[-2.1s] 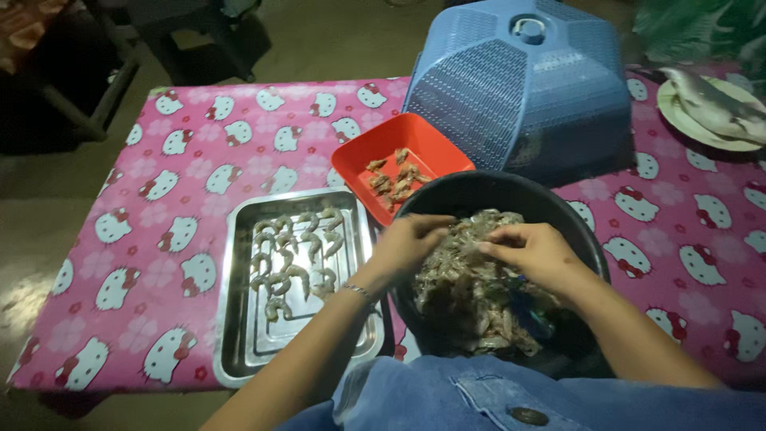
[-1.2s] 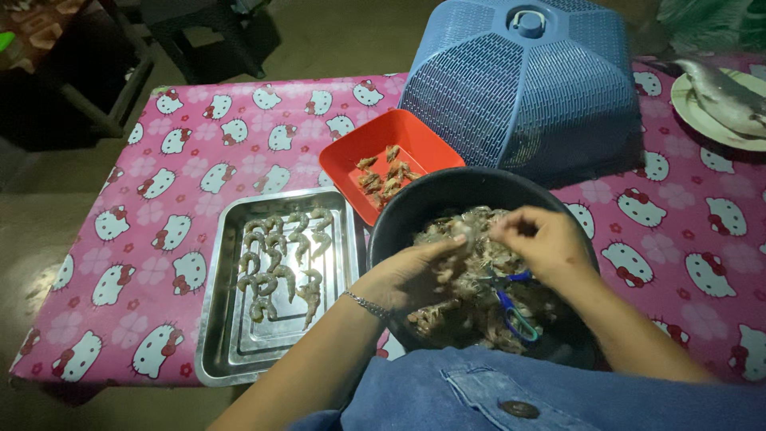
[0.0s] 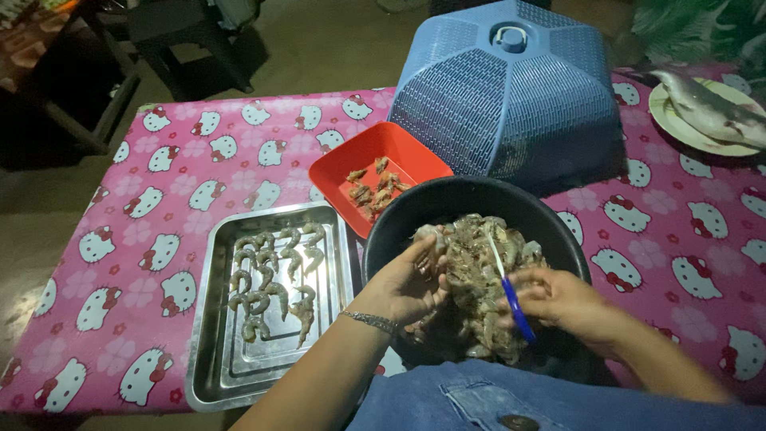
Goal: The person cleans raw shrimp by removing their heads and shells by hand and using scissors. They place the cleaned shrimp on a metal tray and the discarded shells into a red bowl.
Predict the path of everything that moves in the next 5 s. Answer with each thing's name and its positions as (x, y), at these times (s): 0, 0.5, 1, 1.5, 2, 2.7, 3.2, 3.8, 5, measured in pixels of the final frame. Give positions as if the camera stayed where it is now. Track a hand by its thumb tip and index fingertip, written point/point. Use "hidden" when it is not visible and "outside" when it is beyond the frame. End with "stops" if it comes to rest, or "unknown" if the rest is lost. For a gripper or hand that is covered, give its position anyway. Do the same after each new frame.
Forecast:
blue-handled scissors: (509, 291) (481, 284) (484, 281) (493, 275) (496, 283) (505, 280) (510, 306) (520, 315) (542, 317)
raw grey shrimp: (430, 239) (428, 237) (430, 239) (434, 233) (427, 223) (462, 246) (448, 275) (458, 268) (481, 259)
left hand: (434, 236)/(441, 250) (424, 229)/(434, 225) (424, 230)/(435, 227) (428, 233)/(441, 240) (420, 219)/(442, 227) (468, 246)/(479, 258) (456, 278)/(451, 285) (467, 272)/(463, 273) (470, 251)/(460, 254)
right hand: (508, 299)/(503, 287) (480, 282)/(459, 301) (482, 278)/(461, 298) (490, 270)/(468, 290) (491, 280)/(473, 300) (498, 272)/(473, 290) (502, 310)/(506, 296) (511, 326)/(512, 325) (498, 259)/(493, 253)

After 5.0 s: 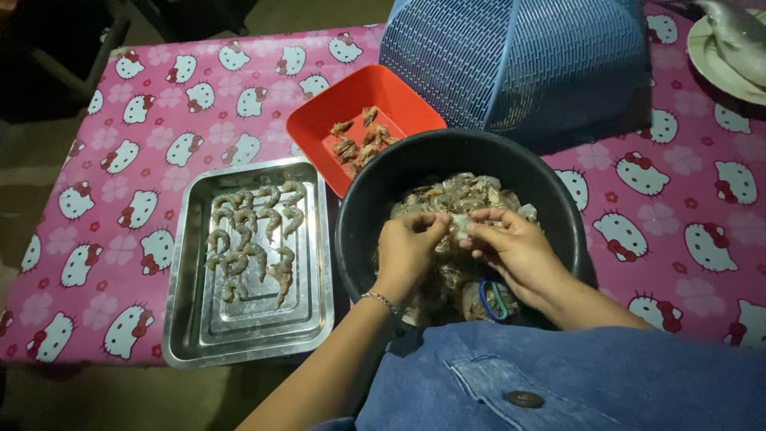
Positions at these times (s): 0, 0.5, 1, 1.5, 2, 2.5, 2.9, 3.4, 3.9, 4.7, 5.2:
raw grey shrimp: (458, 225) (476, 214) (472, 220) (459, 224) (480, 233) (495, 225) (488, 220) (470, 220) (467, 223) (477, 218) (470, 214)
left hand: (446, 217)/(437, 219) (426, 216)/(427, 220) (461, 223)/(457, 221) (439, 221)/(433, 215) (468, 235)/(465, 227) (457, 235)/(451, 233) (422, 215)/(416, 223) (467, 221)/(460, 212) (458, 222)/(455, 218) (461, 213)/(464, 201) (457, 224)/(450, 217)
right hand: (476, 226)/(472, 219) (491, 217)/(482, 209) (474, 228)/(467, 232) (475, 235)/(470, 235) (474, 218)/(465, 228) (489, 230)/(481, 229) (506, 210)/(515, 217) (483, 218)/(474, 213) (475, 223)/(470, 214) (487, 210)/(476, 201) (483, 212)/(477, 201)

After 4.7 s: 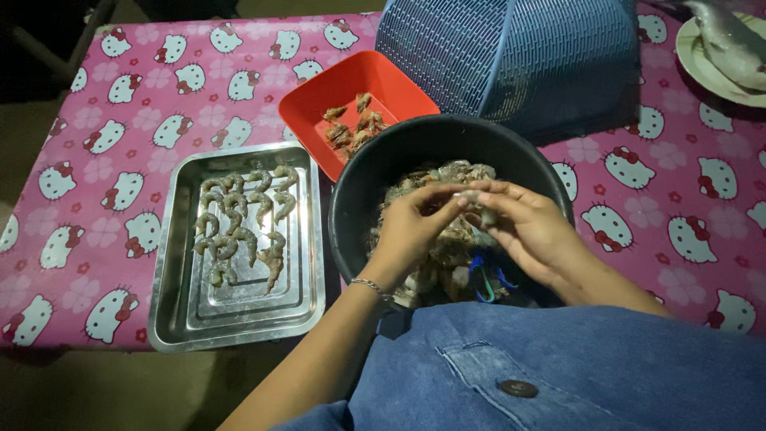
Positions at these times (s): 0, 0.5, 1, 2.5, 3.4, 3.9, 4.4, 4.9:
raw grey shrimp: (474, 204) (467, 199) (464, 203) (481, 200) (485, 203) (460, 214) stops
left hand: (459, 197)/(461, 186) (454, 208)/(447, 202) (455, 212)/(444, 210) (447, 202)/(444, 198) (419, 217)/(417, 205) (446, 223)/(442, 213) (443, 211)/(451, 219) (431, 220)/(441, 211)
right hand: (485, 195)/(473, 187) (481, 196)/(475, 187) (480, 200)/(466, 192) (482, 195)/(484, 189) (495, 196)/(474, 186) (474, 219)/(467, 207) (470, 212)/(463, 201) (485, 204)/(479, 196)

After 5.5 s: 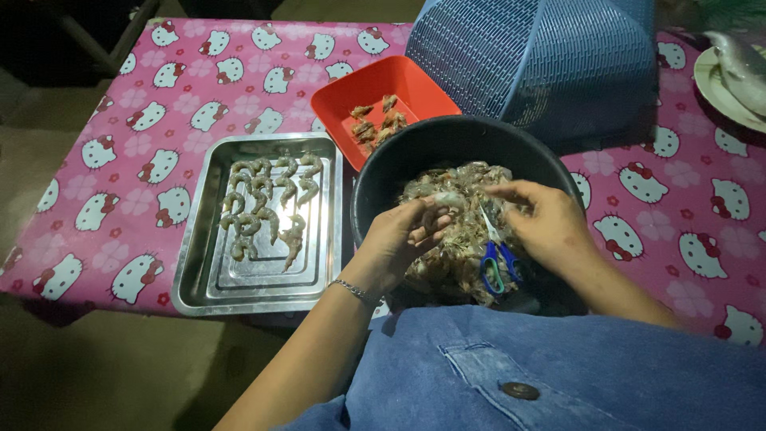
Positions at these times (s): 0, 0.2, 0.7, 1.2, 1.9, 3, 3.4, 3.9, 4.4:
raw grey shrimp: (443, 204) (431, 203) (325, 216) (304, 238) stops
raw grey shrimp: hidden hidden hidden hidden hidden hidden (505, 222) (438, 216) (457, 188)
left hand: (430, 198)/(442, 204) (419, 201)/(432, 206) (336, 219)/(327, 203) (276, 233)/(282, 221) (346, 189)/(354, 180) (442, 251)/(441, 228) (432, 254)/(424, 245) (424, 214)/(427, 207) (390, 212)/(403, 196)
right hand: (512, 215)/(496, 195) (468, 204)/(459, 198) (330, 198)/(335, 199) (327, 219)/(327, 202) (426, 220)/(427, 204) (489, 252)/(484, 237) (495, 224)/(496, 215) (446, 231)/(446, 228) (471, 191)/(463, 198)

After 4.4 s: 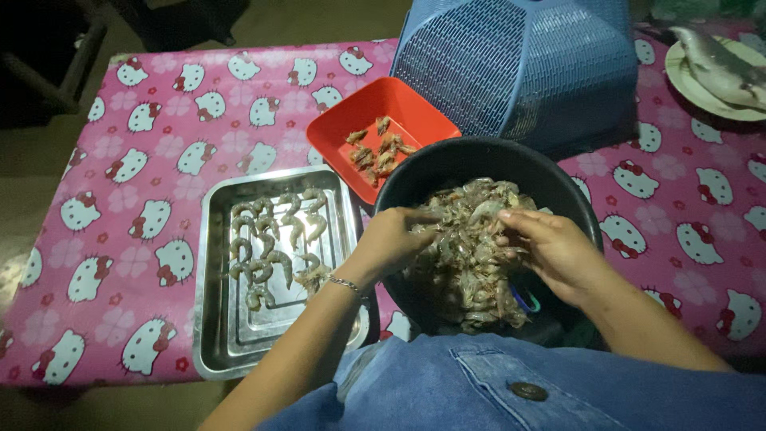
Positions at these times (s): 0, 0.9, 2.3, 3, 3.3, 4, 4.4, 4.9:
raw grey shrimp: (488, 212) (474, 204) (493, 217) (488, 217) (489, 218) (479, 205) (496, 215) (503, 212)
left hand: (424, 244)/(431, 225) (460, 203)/(468, 210) (488, 218)/(488, 225) (476, 216)/(478, 217) (481, 217)/(485, 218) (465, 208)/(475, 209) (476, 217)/(484, 227) (494, 217)/(500, 226)
right hand: (505, 215)/(495, 221) (512, 254)/(519, 241) (508, 224)/(508, 209) (526, 221)/(527, 217) (505, 222)/(503, 211) (540, 203)/(531, 197) (505, 223)/(495, 211) (520, 205)/(508, 193)

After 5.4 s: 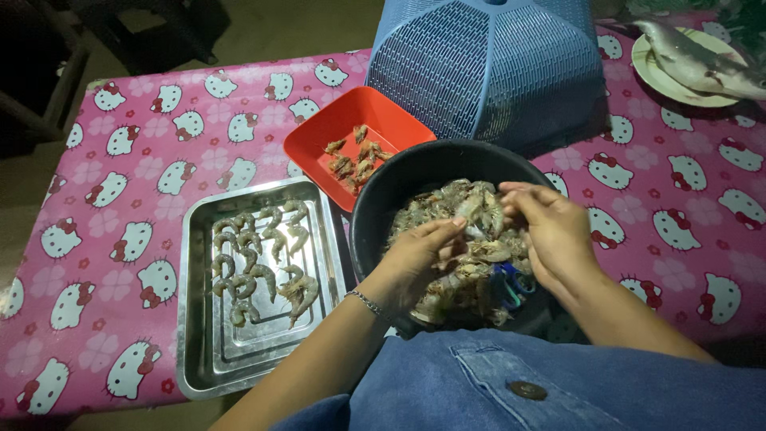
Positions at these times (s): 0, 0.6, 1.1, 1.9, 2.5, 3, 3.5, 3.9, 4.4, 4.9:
raw grey shrimp: (466, 213) (460, 219) (456, 221) (404, 239) (218, 308) (246, 317) (274, 325) stops
raw shrimp with brown head: (293, 286) (293, 286) (293, 286) (293, 286) (293, 286) (263, 287) (267, 281) (275, 267) (281, 258) (293, 261)
left hand: (460, 222)/(465, 236) (454, 229)/(454, 238) (443, 229)/(450, 239) (404, 241)/(409, 241) (232, 303)/(235, 294) (283, 297)/(274, 285) (271, 273)/(265, 272) (277, 263)/(281, 256) (271, 258)/(274, 249) (282, 269)/(276, 269)
right hand: (513, 193)/(503, 189) (485, 216)/(476, 217) (514, 228)/(507, 230) (420, 241)/(411, 230) (315, 281)/(297, 264) (325, 263)/(317, 265) (327, 261)/(321, 260) (292, 267)/(293, 272) (295, 249)/(289, 261) (298, 242)/(297, 257)

